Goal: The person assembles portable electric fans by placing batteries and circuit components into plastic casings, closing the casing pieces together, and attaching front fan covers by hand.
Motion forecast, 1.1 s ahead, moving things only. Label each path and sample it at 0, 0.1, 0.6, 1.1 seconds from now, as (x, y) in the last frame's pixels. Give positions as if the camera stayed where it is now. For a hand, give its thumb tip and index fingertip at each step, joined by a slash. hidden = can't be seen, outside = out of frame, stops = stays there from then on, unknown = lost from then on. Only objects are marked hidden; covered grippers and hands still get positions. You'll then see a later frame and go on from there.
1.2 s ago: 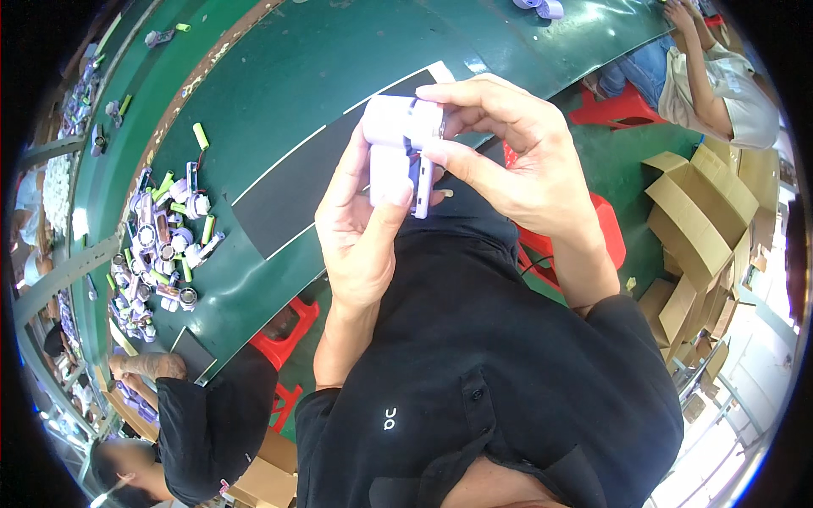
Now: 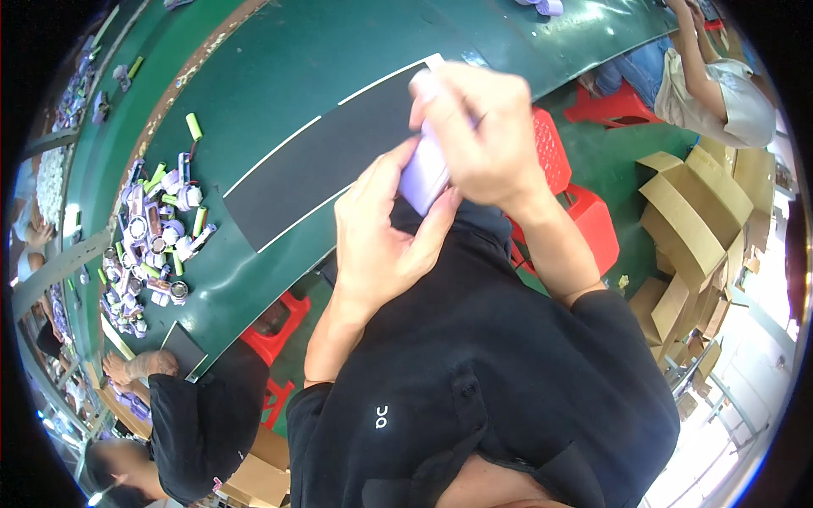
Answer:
purple handheld fan: (432, 159) (421, 157) (240, 126) (208, 57)
left hand: (448, 191)/(421, 142) (440, 191)/(416, 146) (250, 140)/(253, 118) (208, 65)/(220, 62)
right hand: (411, 91)/(425, 108) (390, 108)/(410, 116) (455, 88)/(436, 95) (434, 80)/(433, 88)

